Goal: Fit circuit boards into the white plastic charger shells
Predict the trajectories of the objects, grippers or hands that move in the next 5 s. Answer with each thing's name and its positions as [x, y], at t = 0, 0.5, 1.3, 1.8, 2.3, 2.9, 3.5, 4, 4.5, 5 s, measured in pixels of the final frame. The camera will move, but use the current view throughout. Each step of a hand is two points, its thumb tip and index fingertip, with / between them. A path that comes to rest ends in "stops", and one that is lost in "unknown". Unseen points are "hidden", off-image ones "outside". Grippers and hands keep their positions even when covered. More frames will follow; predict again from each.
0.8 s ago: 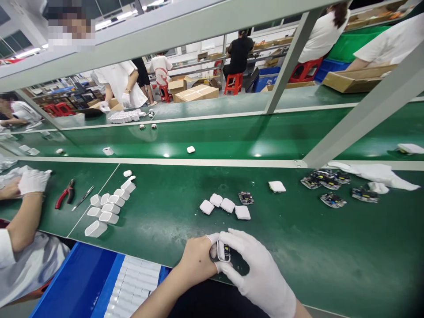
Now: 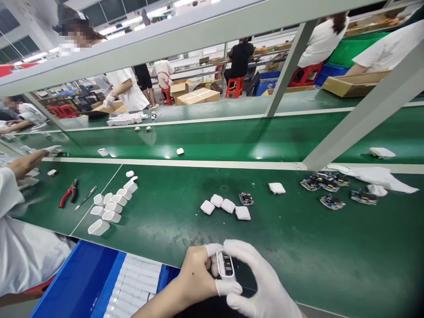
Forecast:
white plastic charger shell: [226, 266] [228, 299] outside hidden hidden hidden [232, 145] [214, 146] stops
white plastic charger shell: [131, 186] [131, 186] [131, 186] [131, 186] [131, 186] [131, 186] [131, 186] [177, 203] [206, 235] [208, 236]
circuit board with white pad: [207, 207] [207, 207] [207, 207] [207, 207] [207, 207] [207, 207] [207, 207] [207, 207] [223, 215] [221, 225]
left hand: [241, 288]/[228, 267] outside/[233, 297] [221, 239]/[249, 300] [235, 278]/[223, 301] [238, 293]/[229, 263] [241, 293]/[229, 261] [143, 201]/[141, 194] [173, 206]/[180, 203] [206, 244]/[207, 218] [213, 245]/[208, 223]
right hand: [225, 288]/[225, 245] [230, 295]/[236, 307] [234, 254]/[233, 268] [228, 289]/[230, 279] unknown

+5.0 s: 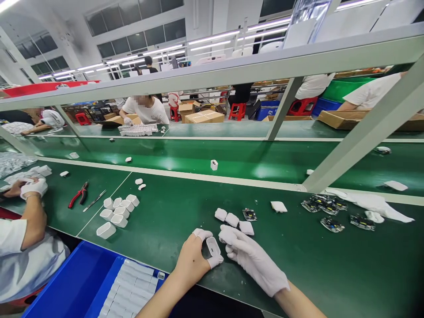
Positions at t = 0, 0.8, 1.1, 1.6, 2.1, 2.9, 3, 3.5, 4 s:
white plastic charger shell: [213, 247] [217, 249] [215, 249] [215, 250] [214, 248] [218, 251] [219, 251] [216, 256] [222, 250]
circuit board with white pad: [227, 236] [221, 249] [219, 250] [218, 251] [218, 251] [220, 256] [221, 257] hidden hidden
left hand: [218, 257]/[213, 235] [220, 260]/[211, 249] [221, 257]/[211, 249] [221, 259]/[210, 252] [221, 259]/[211, 251] [220, 259]/[216, 246] [222, 264]/[218, 247] [219, 267]/[219, 269] [223, 259]/[221, 249]
right hand: [228, 234]/[223, 231] [221, 257]/[218, 237] [219, 257]/[212, 236] [220, 256]/[210, 238] [221, 256]/[212, 238] [218, 254]/[217, 238] [220, 260]/[219, 239] [225, 264]/[217, 261] [225, 259]/[221, 251]

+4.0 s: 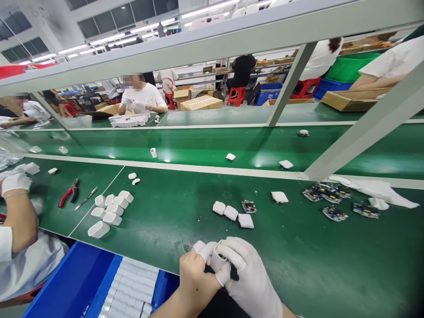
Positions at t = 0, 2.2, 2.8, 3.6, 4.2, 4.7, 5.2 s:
white plastic charger shell: [219, 257] hidden [192, 156] stops
white plastic charger shell: [125, 196] [125, 196] [173, 207] [214, 241] stops
circuit board with white pad: [286, 164] hidden hidden [229, 246] [230, 244] [232, 293] [231, 269]
left hand: [221, 257]/[219, 246] [146, 199]/[139, 189] [168, 219]/[176, 209] [213, 255]/[212, 228] [224, 264]/[222, 232] [237, 313]/[231, 276] [230, 304]/[233, 279]

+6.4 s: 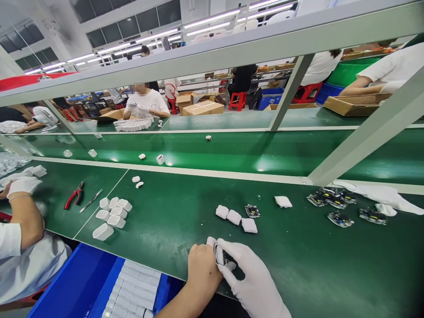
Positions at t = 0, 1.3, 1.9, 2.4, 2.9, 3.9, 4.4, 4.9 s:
white plastic charger shell: [219, 254] [220, 256] [218, 256] [217, 257] [218, 256] [223, 267] hidden hidden
left hand: [228, 258]/[216, 257] [222, 268]/[215, 257] [217, 267]/[214, 258] [221, 266]/[213, 258] [222, 268]/[216, 258] [219, 264]/[218, 255] outside/[232, 315] outside
right hand: [226, 259]/[218, 241] [227, 260]/[222, 240] [225, 262]/[216, 243] [226, 262]/[214, 243] [227, 263]/[219, 242] [218, 257]/[213, 242] outside outside

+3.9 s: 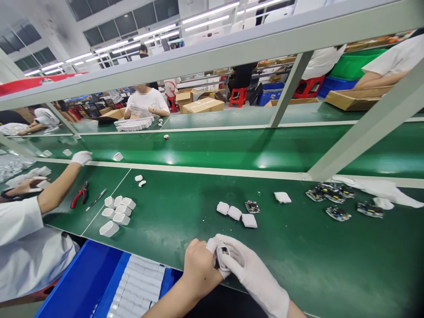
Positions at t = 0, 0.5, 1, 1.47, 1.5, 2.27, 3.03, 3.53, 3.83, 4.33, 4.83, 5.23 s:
white plastic charger shell: [223, 258] hidden hidden hidden hidden hidden [225, 191] [232, 160] [225, 180] stops
white plastic charger shell: [129, 203] [129, 203] [129, 203] [129, 203] [129, 203] [129, 203] [129, 203] [133, 200] [135, 197] [213, 238] [222, 245] [227, 249]
circuit board with white pad: [223, 208] [223, 208] [223, 208] [223, 208] [223, 208] [223, 208] [223, 208] [223, 208] [223, 209] [234, 239] [235, 242] [229, 251]
left hand: [221, 257]/[220, 249] outside/[233, 302] outside outside outside [249, 302]/outside [207, 219]/[195, 204] [132, 201]/[133, 200] [140, 206]/[145, 198] [212, 250]/[217, 231] [217, 259]/[222, 238] [230, 262]/[231, 243]
right hand: [219, 250]/[215, 237] outside outside outside outside unknown

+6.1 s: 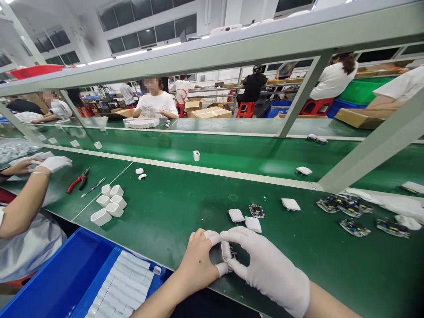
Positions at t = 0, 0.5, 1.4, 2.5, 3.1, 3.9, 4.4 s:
white plastic charger shell: [225, 250] [225, 251] [234, 277] [245, 274] [241, 275] [239, 273] [240, 279]
circuit board with white pad: [229, 250] [229, 250] hidden hidden hidden hidden [245, 274]
left hand: [229, 263]/[229, 249] [230, 263]/[229, 250] [245, 302]/[236, 271] [230, 251]/[243, 284] [229, 246]/[259, 278] [264, 298]/[251, 255] [257, 298]/[245, 258]
right hand: [231, 253]/[222, 251] [231, 254]/[217, 241] [244, 289]/[230, 274] [238, 277]/[240, 264] [227, 250]/[246, 266] [245, 262]/[225, 244] [230, 268]/[223, 265]

